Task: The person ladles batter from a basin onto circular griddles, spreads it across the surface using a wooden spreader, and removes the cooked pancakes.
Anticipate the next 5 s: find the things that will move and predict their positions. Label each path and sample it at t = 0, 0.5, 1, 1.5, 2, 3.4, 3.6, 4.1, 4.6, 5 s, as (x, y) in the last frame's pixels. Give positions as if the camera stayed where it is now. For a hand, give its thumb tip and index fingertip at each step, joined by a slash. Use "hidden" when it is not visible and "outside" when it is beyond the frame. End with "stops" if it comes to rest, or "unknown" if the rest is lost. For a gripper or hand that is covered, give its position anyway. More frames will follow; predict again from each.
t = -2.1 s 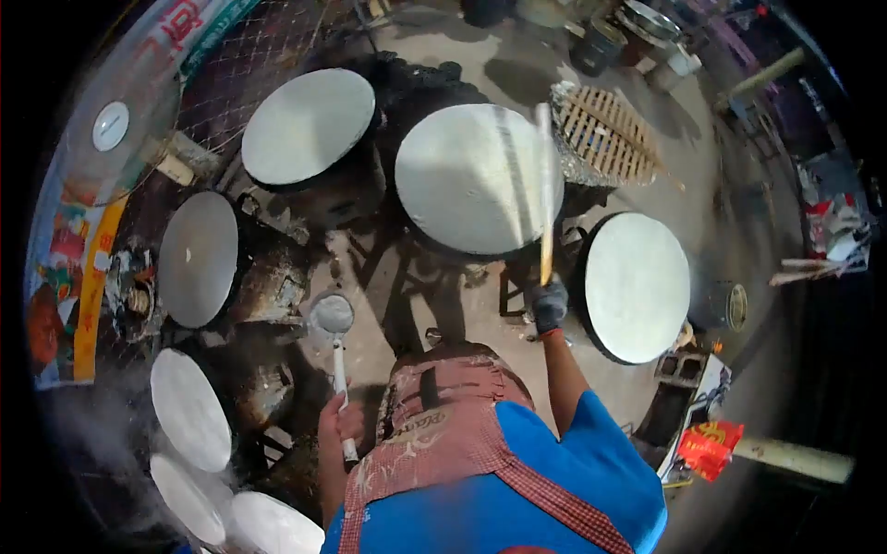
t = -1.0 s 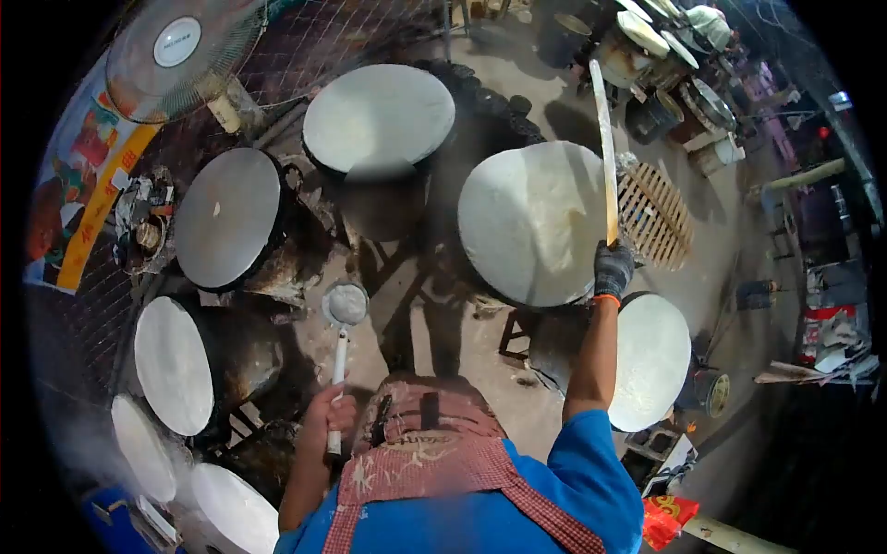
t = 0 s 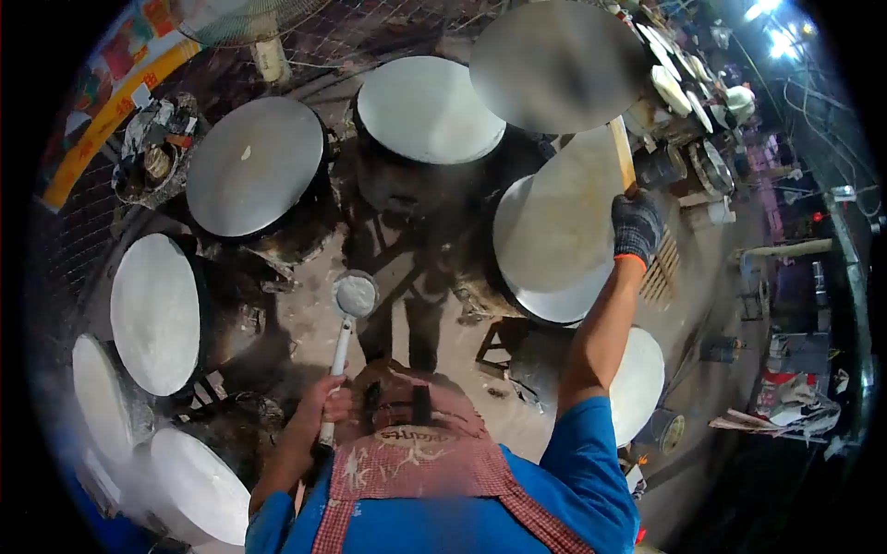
metal ladle with white handle: (342, 343) (326, 356) (319, 446) outside outside outside outside outside (297, 420) (276, 279)
long wooden spreader: (619, 136) (597, 62) (273, 167) (79, 423) hidden (132, 463) (167, 476) (237, 477) (365, 231) (539, 137)
large thin cooked pancake: (565, 215) (553, 180) (450, 212) (195, 338) (72, 338) (99, 399) stops
left hand: (339, 377)/(350, 366) (330, 383)/(337, 386) (345, 468)/(346, 462) outside outside outside outside outside (317, 458)/(316, 436) (280, 323)/(295, 298)
right hand: (625, 196)/(632, 198) (630, 132)/(642, 131) (486, 142)/(485, 103) (92, 361)/(75, 337) unknown

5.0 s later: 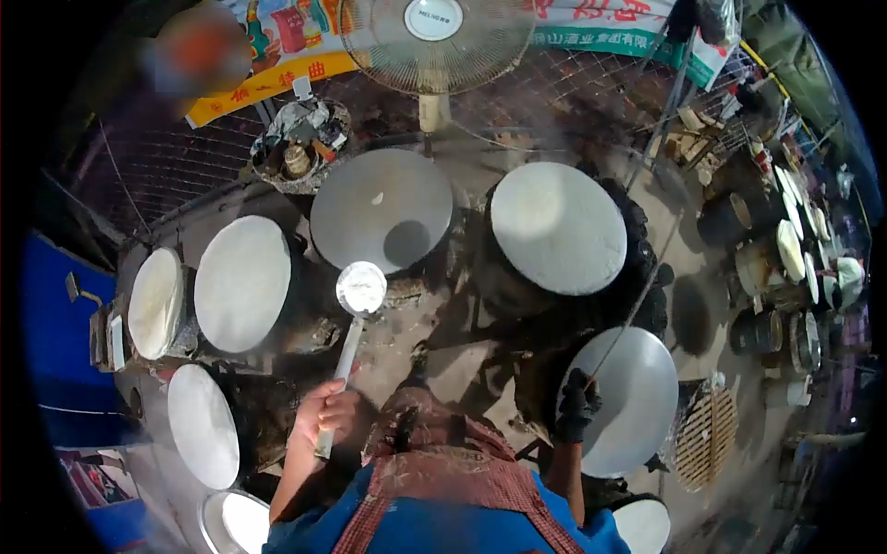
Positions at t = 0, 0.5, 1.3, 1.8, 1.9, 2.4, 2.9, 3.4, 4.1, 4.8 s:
metal ladle with white handle: (349, 346) (329, 165) (337, 144) (318, 238) (310, 289) (258, 507) outside outside hidden outside
long wooden spreader: (640, 302) (675, 206) (642, 161) (488, 219) (446, 277) (301, 376) (252, 542) (270, 551) outside outside
left hand: (336, 382)/(358, 368) (317, 186)/(334, 180) (329, 154)/(342, 155) (303, 268)/(325, 255) (297, 326)/(319, 308) (278, 522)/(275, 509) outside outside unknown
right hand: (576, 378)/(578, 372) (600, 259)/(600, 257) (586, 212)/(583, 212) (537, 315)/(537, 311) (516, 344)/(518, 341) (375, 393)/(376, 379) (256, 530)/(252, 520) (273, 542)/(268, 530) outside outside

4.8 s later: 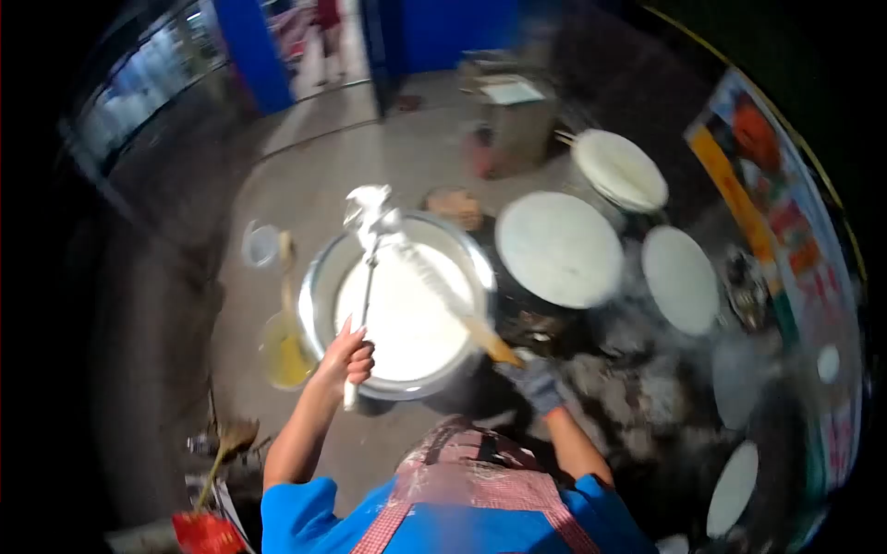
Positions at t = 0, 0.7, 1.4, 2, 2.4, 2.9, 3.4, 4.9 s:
metal ladle with white handle: (367, 288) (608, 367) (735, 413) (765, 369) (754, 370) (779, 333) (720, 343) (711, 352)
long wooden spreader: (450, 298) (614, 415) (717, 464) (728, 449) (762, 410) (759, 406) (753, 372) (738, 376)
left hand: (360, 331)/(364, 315) (588, 367)/(603, 378) (717, 417)/(719, 421) (761, 372)/(760, 374) (740, 370)/(755, 363) (763, 348)/(773, 332) (703, 359)/(706, 344) (704, 385)/(703, 365)
right hand: (500, 369)/(507, 358) (609, 469)/(609, 467) (687, 514)/(687, 516) (704, 483)/(699, 488) (743, 452)/(747, 447) (740, 428)/(739, 427) (737, 411)/(736, 410) (740, 423)/(737, 419)

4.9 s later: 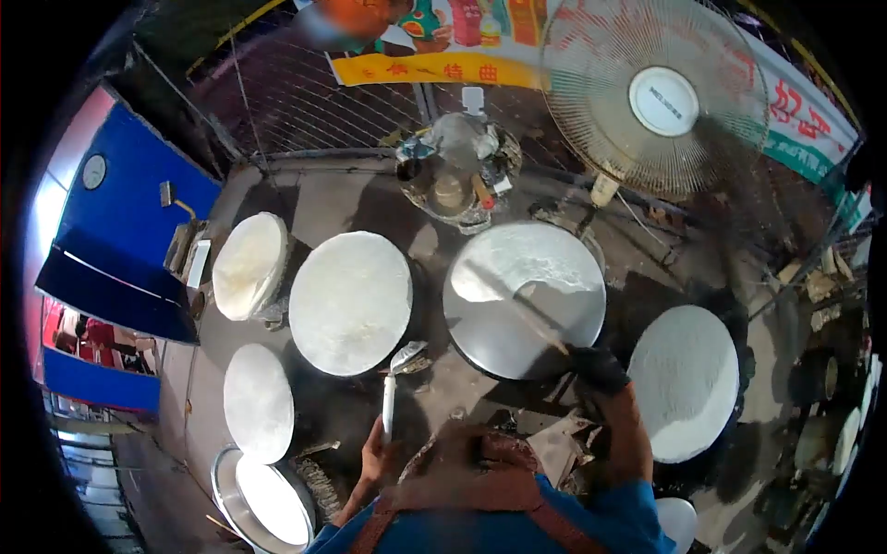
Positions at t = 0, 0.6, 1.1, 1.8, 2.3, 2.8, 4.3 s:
metal ladle with white handle: (389, 388) (385, 397) (369, 416) (351, 422) (316, 439) (312, 454) (368, 438)
long wooden spreader: (517, 305) (510, 295) (497, 311) (594, 393) (511, 384) (541, 354) (525, 334)
left hand: (398, 446)/(386, 418) (399, 453)/(383, 425) (383, 467)/(368, 445) (359, 470)/(349, 445) (320, 487)/(312, 461) (321, 496)/(314, 466) (371, 466)/(366, 464)
right hand: (581, 352)/(576, 347) (583, 329)/(577, 326) (589, 321)/(584, 320) (616, 422)/(618, 412) (509, 440)/(513, 431) (524, 427)/(528, 418) (548, 381)/(553, 372)

